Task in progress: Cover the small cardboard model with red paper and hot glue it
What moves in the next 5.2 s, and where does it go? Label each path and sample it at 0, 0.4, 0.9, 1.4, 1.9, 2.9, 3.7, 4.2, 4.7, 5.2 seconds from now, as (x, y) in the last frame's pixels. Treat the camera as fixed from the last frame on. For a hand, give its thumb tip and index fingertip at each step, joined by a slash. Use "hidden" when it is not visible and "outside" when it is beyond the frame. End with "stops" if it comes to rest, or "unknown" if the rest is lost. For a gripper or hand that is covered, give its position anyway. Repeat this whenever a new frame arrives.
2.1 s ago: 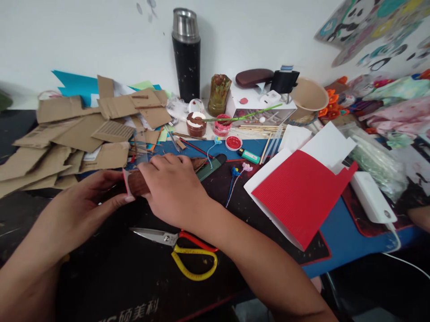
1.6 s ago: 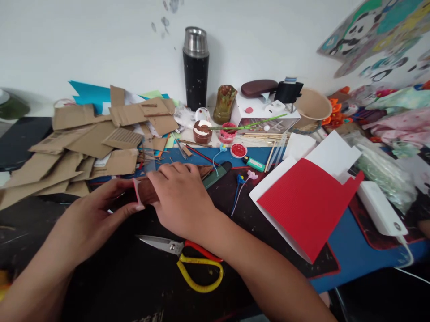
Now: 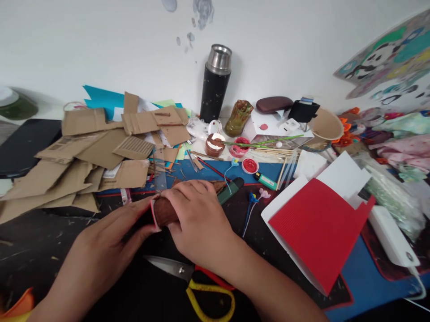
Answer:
brown cardboard boat model with red paper end: (171, 209) (171, 208) (174, 204) (175, 202) (176, 203) (172, 203) (169, 203) (170, 202) (171, 203) (176, 202)
left hand: (153, 224)/(160, 205) (154, 223)/(159, 205) (157, 216)/(156, 201) (158, 217)/(161, 200) (155, 214)/(158, 198) (155, 214)/(157, 200) (154, 214)/(156, 200) (156, 215)/(158, 199) (158, 215)/(159, 198) (162, 215)/(161, 199)

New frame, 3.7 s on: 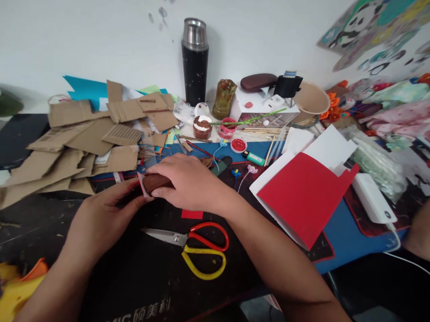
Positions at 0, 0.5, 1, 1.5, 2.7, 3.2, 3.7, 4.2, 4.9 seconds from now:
brown cardboard boat model with red paper end: (160, 182) (160, 181) (162, 182) (167, 181) (180, 175) (179, 172) (154, 158) (162, 167) (157, 193)
left hand: (146, 192)/(148, 182) (148, 192)/(149, 180) (150, 192)/(151, 180) (153, 193)/(153, 180) (158, 193)/(157, 178) (155, 193)/(157, 183) (128, 187)/(131, 176) (143, 201)/(140, 184) (168, 213)/(131, 169)
right hand: (153, 187)/(147, 180) (154, 187)/(147, 177) (156, 188)/(148, 177) (158, 190)/(147, 173) (187, 173)/(189, 178) (185, 182)/(188, 184) (176, 182)/(177, 180) (185, 147)/(163, 145) (165, 151)/(136, 178)

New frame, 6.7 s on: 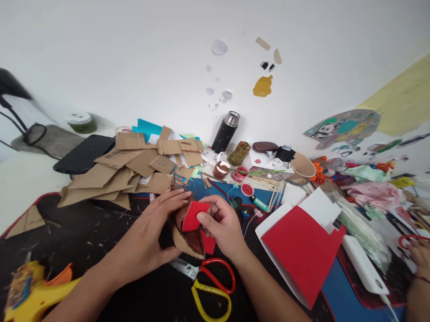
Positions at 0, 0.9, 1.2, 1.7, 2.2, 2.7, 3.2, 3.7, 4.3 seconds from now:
brown cardboard boat model with red paper end: (189, 226) (188, 212) (177, 214) (179, 219) (180, 219) (181, 217) (182, 215) (181, 215) (185, 216)
left hand: (177, 236)/(189, 202) (187, 231)/(189, 195) (176, 220)/(180, 195) (177, 222)/(184, 199) (179, 222)/(183, 201) (182, 221)/(184, 201) (179, 220)/(187, 198) (182, 219)/(185, 199) (184, 219)/(192, 200)
right hand: (193, 212)/(198, 206) (197, 201)/(202, 200) (190, 205)/(197, 204) (187, 207)/(202, 213) (188, 211)/(201, 218) (185, 213)/(200, 215) (181, 217)/(199, 213) stops

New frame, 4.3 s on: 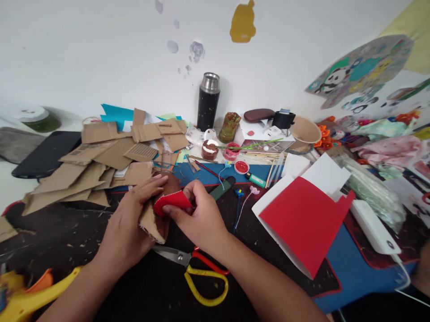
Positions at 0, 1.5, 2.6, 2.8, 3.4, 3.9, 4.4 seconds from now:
brown cardboard boat model with red paper end: (164, 207) (161, 208) (158, 210) (157, 210) (154, 212) (156, 211) (152, 214)
left hand: (166, 209)/(167, 188) (165, 210)/(164, 191) (164, 212)/(159, 194) (164, 212)/(159, 196) (157, 212)/(156, 196) (155, 213)/(155, 196) (160, 223)/(158, 200)
right hand: (159, 209)/(184, 202) (156, 209)/(184, 204) (157, 207)/(186, 205) (157, 209)/(186, 205) (157, 207)/(183, 200) (161, 211)/(180, 200) (154, 217)/(159, 195)

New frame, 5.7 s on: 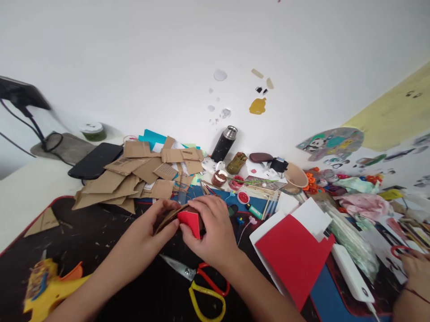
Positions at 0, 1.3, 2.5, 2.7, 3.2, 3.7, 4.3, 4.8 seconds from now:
brown cardboard boat model with red paper end: (183, 218) (184, 228) (185, 231) (185, 231) (184, 226) (183, 219) (177, 221) (178, 220)
left hand: (180, 217)/(179, 211) (182, 223)/(176, 219) (179, 225)/(171, 223) (180, 225)/(172, 223) (179, 218)/(171, 214) (174, 215)/(172, 216) (167, 236)/(169, 207) (168, 229)/(170, 207)
right hand: (183, 223)/(184, 205) (175, 235)/(176, 216) (178, 251)/(178, 218) (178, 249)/(177, 219) (175, 241)/(176, 216) (173, 231)/(176, 209) (168, 231)/(172, 211) (175, 230)/(173, 213)

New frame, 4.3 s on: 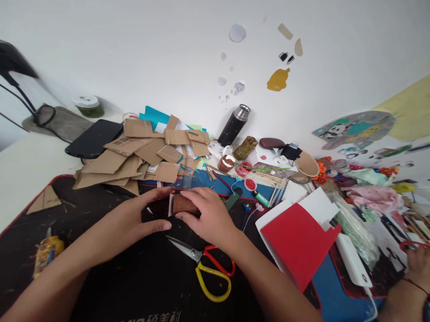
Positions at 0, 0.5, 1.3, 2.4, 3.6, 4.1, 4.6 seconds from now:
left hand: (173, 220)/(174, 190) (174, 213)/(175, 191) (170, 213)/(173, 193) (172, 208)/(172, 195) (170, 209)/(170, 195) (171, 210)/(168, 195) (167, 210)/(167, 195)

